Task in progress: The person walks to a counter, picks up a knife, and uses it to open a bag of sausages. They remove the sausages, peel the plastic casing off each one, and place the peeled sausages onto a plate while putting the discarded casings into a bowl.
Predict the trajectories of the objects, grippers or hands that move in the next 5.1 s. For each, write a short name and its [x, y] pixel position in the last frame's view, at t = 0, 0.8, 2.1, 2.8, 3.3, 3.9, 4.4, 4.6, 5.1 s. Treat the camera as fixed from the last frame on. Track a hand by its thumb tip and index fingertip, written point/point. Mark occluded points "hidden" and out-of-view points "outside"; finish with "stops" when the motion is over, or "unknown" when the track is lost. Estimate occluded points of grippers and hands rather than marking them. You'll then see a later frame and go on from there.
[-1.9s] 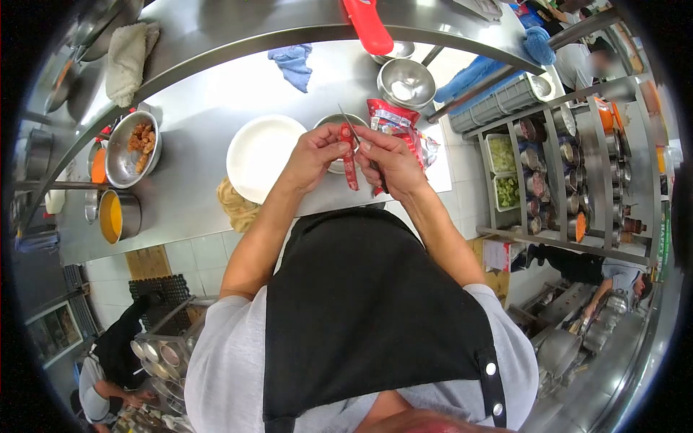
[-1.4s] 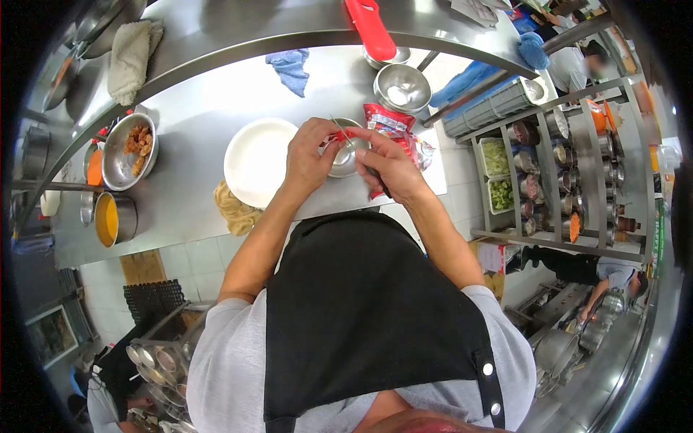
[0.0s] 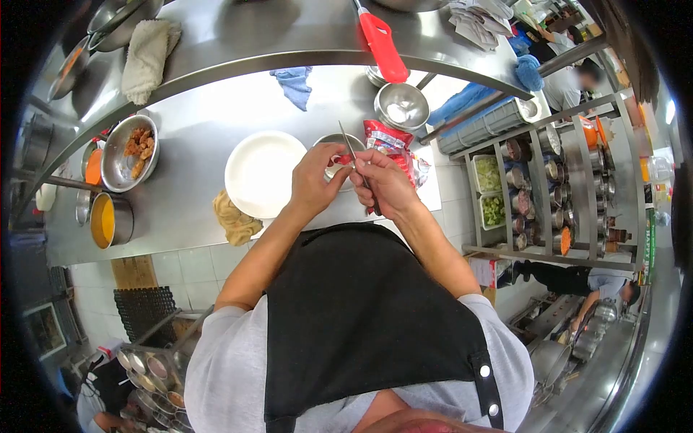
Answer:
small dark-handled knife: [355, 162] [359, 163] [373, 168] [450, 189] [426, 183] [430, 173] [447, 189] [445, 187] [353, 160]
red printed sausage bag: [394, 157] [394, 157] [394, 157] [405, 171] [399, 170] [398, 170] [405, 169] [409, 174] [401, 164]
red sausage: [341, 159] [327, 171] [278, 168] [268, 174] stops
red sausage: hidden hidden hidden hidden hidden hidden hidden [421, 154] [344, 155]
left hand: [344, 166]/[342, 151] [326, 145]/[333, 144] [304, 168]/[290, 156] [401, 160]/[396, 155] [401, 159]/[395, 155] [412, 160]/[398, 157] [421, 151]/[417, 147] [408, 138]/[404, 135] [347, 156]/[340, 147]
right hand: [359, 160]/[353, 158] [363, 160]/[358, 158] [370, 160]/[363, 148] [449, 180]/[439, 178] [425, 175]/[414, 174] [429, 159]/[419, 153] [448, 171]/[438, 164] [445, 170]/[436, 159] [358, 165]/[345, 148]

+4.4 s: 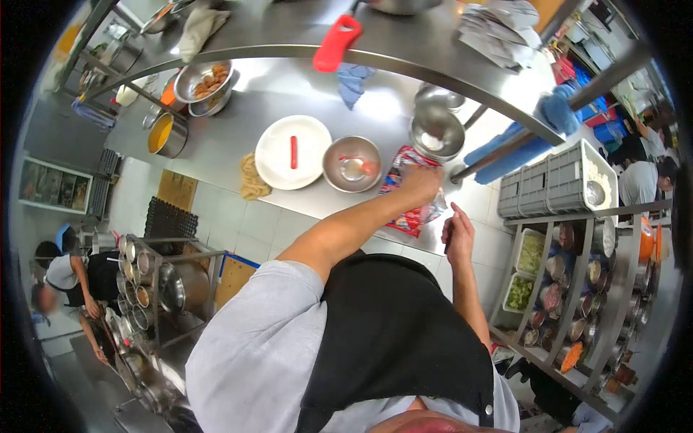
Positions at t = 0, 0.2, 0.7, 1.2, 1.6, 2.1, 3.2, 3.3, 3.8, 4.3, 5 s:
small dark-handled knife: [449, 233] [439, 225] [328, 151] [327, 151] [333, 147] [351, 160] [338, 164] [353, 172] [422, 211] [440, 223] [438, 206]
red printed sausage bag: [414, 195] [404, 196] [395, 181] [395, 181] [395, 181] [395, 181] [395, 181] [395, 181] [395, 181] [413, 197] [406, 190]
red sausage: hidden [425, 179] [339, 150] [340, 148] [345, 152] [348, 165] [341, 169] [339, 172] [281, 152] [286, 141] [286, 141]
left hand: [437, 182]/[435, 178] [414, 158]/[413, 156] [333, 149]/[327, 139] [327, 144]/[321, 137] [335, 149]/[330, 140] [329, 149]/[336, 139] [322, 155]/[329, 141] [317, 151]/[329, 140] [313, 142]/[313, 131] [420, 200]/[420, 187] [414, 198]/[415, 185]
right hand: [456, 213]/[451, 203] [445, 207]/[442, 194] [327, 157]/[328, 140] [323, 157]/[325, 139] [335, 156]/[334, 142] [349, 155]/[351, 145] [338, 160]/[339, 148] [350, 159]/[352, 148] [426, 199]/[428, 194] [443, 211]/[441, 208] [439, 193]/[438, 191]

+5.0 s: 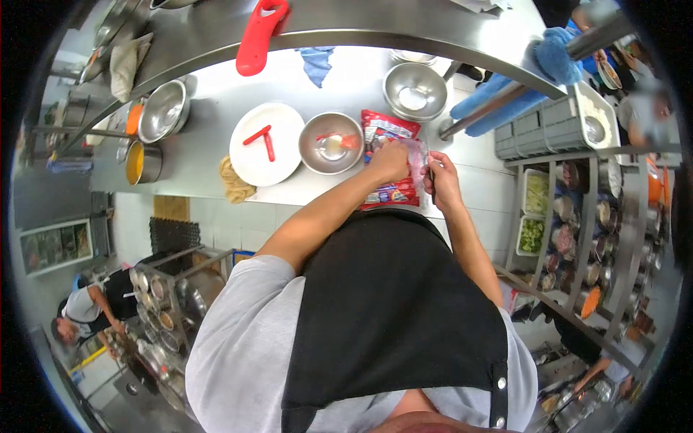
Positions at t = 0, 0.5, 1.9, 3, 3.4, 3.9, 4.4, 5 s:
small dark-handled knife: [430, 171] [398, 176] [315, 148] [330, 157] [345, 164] [352, 159] [431, 179] [434, 180]
red sausage: hidden [360, 136] [315, 140] [314, 142] [282, 128] [257, 146] stops
left hand: [403, 166]/[401, 151] [361, 120]/[366, 116] [316, 147]/[306, 140] [293, 121]/[306, 120] [256, 119]/[265, 118] [255, 130]/[245, 126] [359, 160]/[357, 153] [404, 148]/[398, 143]
right hand: [429, 157]/[427, 155] [398, 158]/[397, 148] [316, 152]/[313, 140] [328, 153]/[325, 144] [341, 153]/[338, 144] [343, 147]/[344, 138] [429, 167]/[425, 156] [433, 170]/[427, 165]

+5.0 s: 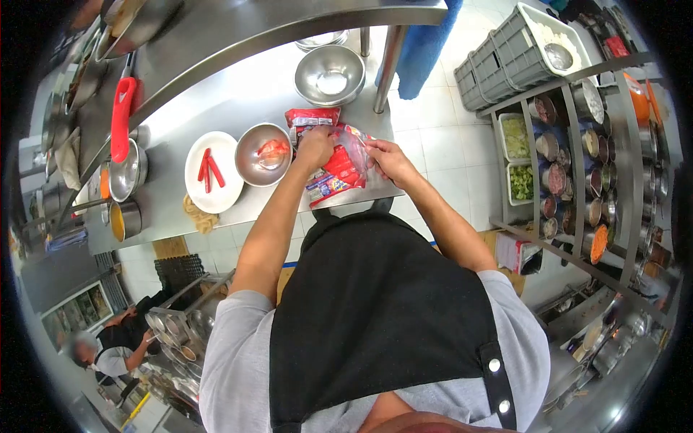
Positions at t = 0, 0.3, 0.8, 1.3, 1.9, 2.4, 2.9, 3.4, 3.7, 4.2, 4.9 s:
small dark-handled knife: [374, 159] [342, 146] [243, 168] [223, 170] [224, 177] [225, 177] [234, 173] [233, 174] [233, 176] [260, 184] [268, 168]
red printed sausage bag: [332, 158] [331, 160] [315, 150] stops
red sausage: hidden [315, 130] [246, 156] [238, 171] [232, 162] [238, 179] [236, 179] [237, 167] [223, 180] [224, 153] [212, 176]
clear red-tinted sausage casing: hidden hidden hidden hidden hidden hidden hidden hidden [257, 151] [269, 150] [272, 150]
left hand: [335, 135]/[330, 133] [316, 138]/[312, 130] [235, 165]/[225, 158] [221, 175]/[217, 168] [214, 176]/[207, 169] [215, 173]/[218, 162] [198, 170]/[210, 164] [217, 174]/[222, 166] [195, 174]/[203, 171] [189, 156]/[198, 152] [193, 170]/[192, 169]
right hand: [368, 149]/[363, 145] [338, 139]/[329, 130] [242, 174]/[236, 158] [225, 177]/[222, 164] [222, 180]/[219, 162] [222, 175]/[219, 166] [231, 170]/[229, 164] [231, 172]/[229, 166] [231, 175]/[231, 170] [252, 176]/[251, 169] [258, 162]/[260, 152]

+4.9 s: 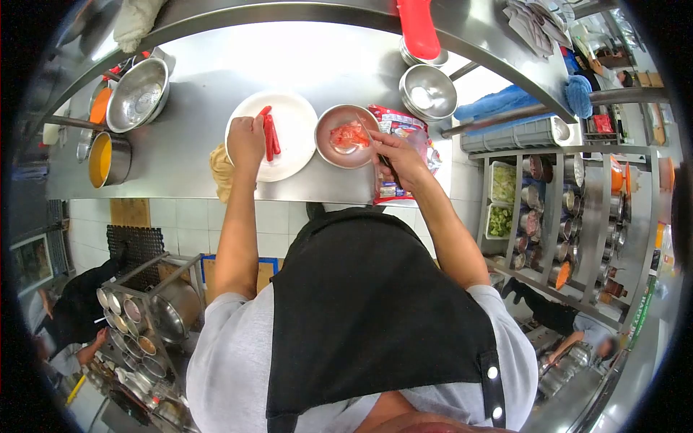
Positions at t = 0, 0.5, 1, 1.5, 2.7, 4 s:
small dark-handled knife: [379, 152] [447, 178] [444, 190] hidden hidden hidden
red printed sausage bag: [403, 150] [408, 159] [406, 155] [405, 171] [411, 158] [409, 165]
left hand: [261, 122]/[255, 120] [412, 176]/[407, 167] [427, 185]/[414, 148] [426, 178]/[396, 155] [410, 162]/[403, 161] [425, 188]/[415, 171]
right hand: [376, 143]/[368, 133] [447, 165]/[441, 164] [437, 176]/[432, 173] [427, 173]/[426, 167] [406, 153]/[401, 147] [410, 174]/[402, 168]

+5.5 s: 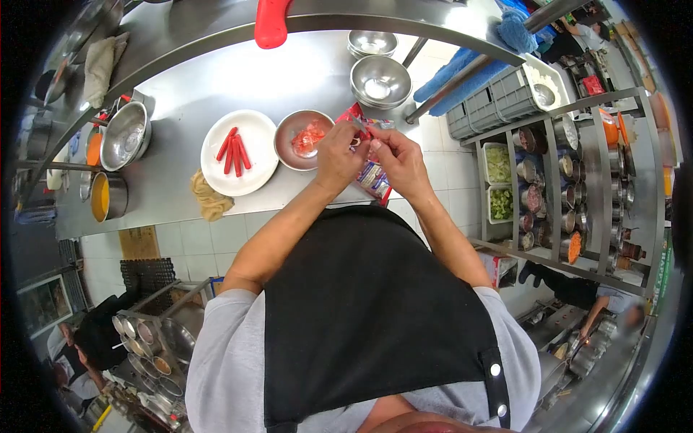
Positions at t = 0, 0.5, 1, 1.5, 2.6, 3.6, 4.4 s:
small dark-handled knife: [374, 144] [386, 146] [379, 166] [370, 164] [408, 143] [374, 125] [338, 139]
red sausage: [361, 136] [368, 135] [340, 145] [278, 133] [234, 160] stops
red sausage: hidden hidden hidden hidden hidden [368, 123] [330, 136]
clear red-tinted sausage casing: hidden hidden [360, 138] [325, 140] [312, 129] stops
left hand: [365, 140]/[361, 131] [377, 145]/[376, 132] [338, 119]/[348, 123] [254, 126]/[268, 121] [368, 148]/[363, 146] [369, 131]/[363, 122] [336, 145]/[330, 134]
right hand: [374, 143]/[368, 129] [388, 144]/[377, 134] [375, 154]/[368, 147] [368, 156]/[362, 151] [401, 129]/[395, 123] [380, 133]/[371, 119] [345, 149]/[334, 134]

